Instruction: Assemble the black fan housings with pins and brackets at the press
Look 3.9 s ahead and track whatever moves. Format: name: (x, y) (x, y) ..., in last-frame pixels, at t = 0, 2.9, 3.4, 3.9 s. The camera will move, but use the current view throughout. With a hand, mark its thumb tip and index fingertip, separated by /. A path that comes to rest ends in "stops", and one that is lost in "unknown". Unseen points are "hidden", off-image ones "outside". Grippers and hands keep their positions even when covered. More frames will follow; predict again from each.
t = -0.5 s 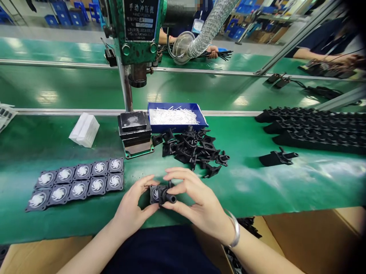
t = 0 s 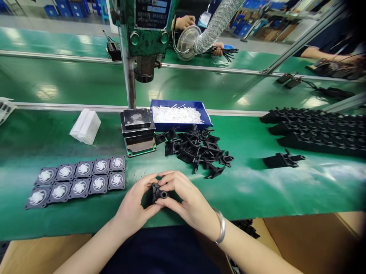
black fan housing with white impeller: (157, 194) (303, 157) (337, 154) hidden
black bracket with nozzle: (161, 193) (308, 152) (344, 149) hidden
small group of assembled black housings: (283, 160) (272, 154) (315, 152) hidden
right hand: (159, 200)/(161, 193) (272, 156)/(283, 155) (335, 144)/(344, 144) (264, 149)/(276, 135)

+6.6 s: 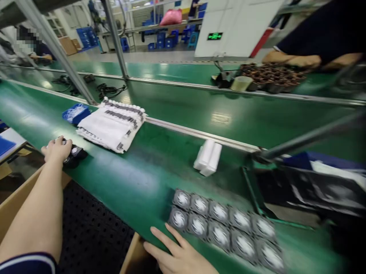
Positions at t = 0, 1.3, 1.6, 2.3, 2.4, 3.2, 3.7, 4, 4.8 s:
block of ten fan housings: (220, 225) (214, 227) (204, 219) (267, 252) (271, 254) (279, 257) (278, 257) (275, 256) (313, 271)
small batch of fan housings with white impellers: (72, 155) (142, 179) (149, 187) (187, 216) (187, 213) (185, 215) (180, 213) (182, 212) (193, 211)
left hand: (72, 138)/(63, 137) (153, 199)/(151, 162) (153, 218)/(160, 173) (195, 249)/(194, 193) (191, 247)/(191, 187) (196, 243)/(201, 196) (230, 269)/(235, 210) outside/(253, 223) (174, 218)/(186, 188)
right hand: (159, 265)/(151, 259) outside/(261, 235) (243, 270)/(242, 220) outside/(323, 260) outside/(328, 262) outside/(330, 260) outside/(327, 260) outside/(323, 259) outside

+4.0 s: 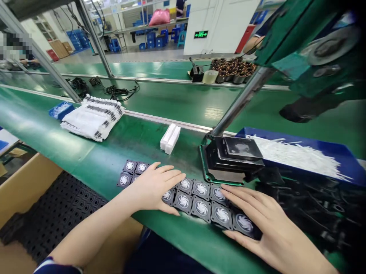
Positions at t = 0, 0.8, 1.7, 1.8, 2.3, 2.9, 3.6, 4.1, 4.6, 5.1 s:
block of ten fan housings: (201, 199) (209, 200) stops
small batch of fan housings with white impellers: (138, 176) (147, 176) stops
bunch of white pins: hidden hidden (279, 136) (278, 135) (301, 133) outside (325, 134) (322, 138) (284, 191) (121, 180)
left hand: (182, 217)/(187, 177) (138, 186)/(144, 160) unknown
right hand: (226, 226)/(223, 192) (297, 146)/(297, 151) (274, 139)/(274, 141) (275, 139)/(273, 140) (291, 135)/(285, 137) (355, 146)/(362, 151) (313, 143)/(313, 144) (351, 152)/(339, 145) (359, 246)/(313, 213) (178, 177)/(177, 178)

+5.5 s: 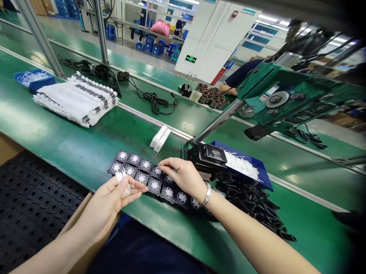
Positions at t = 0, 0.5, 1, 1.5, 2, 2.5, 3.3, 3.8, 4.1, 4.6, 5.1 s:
bunch of white pins: (122, 180) (144, 194) (130, 183) (132, 187) (137, 193) (139, 194) (134, 191) stops
left hand: (130, 177)/(136, 184) (151, 194)/(156, 205) (136, 182)/(143, 188) (139, 186)/(145, 197) (143, 193)/(149, 201) (144, 194)/(150, 203) (140, 190)/(147, 196) (141, 192)/(147, 197) (141, 192)/(146, 203) (141, 193)/(148, 201) (140, 192)/(146, 197)
right hand: (160, 168)/(159, 169) (149, 195)/(150, 194) (161, 175)/(165, 179) (159, 178)/(161, 181) (151, 184)/(163, 188) (153, 185)/(158, 188) (153, 158)/(150, 160) (145, 163)/(151, 158) (140, 190)/(143, 195) (143, 173)/(145, 175) (140, 172)/(149, 166)

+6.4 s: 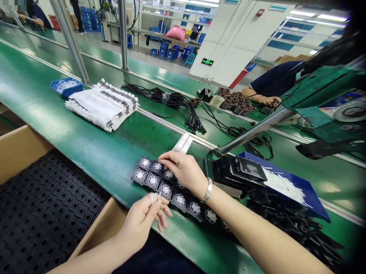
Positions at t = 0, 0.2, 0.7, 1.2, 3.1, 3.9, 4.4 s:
bunch of white pins: (154, 198) (155, 198) (151, 196) (156, 200) (117, 198) stops
left hand: (161, 198)/(167, 205) (161, 198)/(168, 208) (157, 195)/(166, 203) (161, 199)/(171, 210) outside outside outside
right hand: (161, 160)/(159, 162) (157, 163)/(162, 164) (160, 177)/(163, 182) (149, 182)/(156, 179) (114, 197)/(113, 204) stops

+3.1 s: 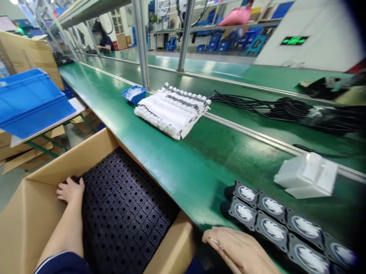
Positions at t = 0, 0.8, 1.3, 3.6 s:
handful of black fan housings: (74, 180) (78, 177) (74, 173) (251, 206)
left hand: (82, 176)/(72, 179) (83, 173)/(73, 178) (80, 169)/(69, 167) (259, 245)/(240, 176)

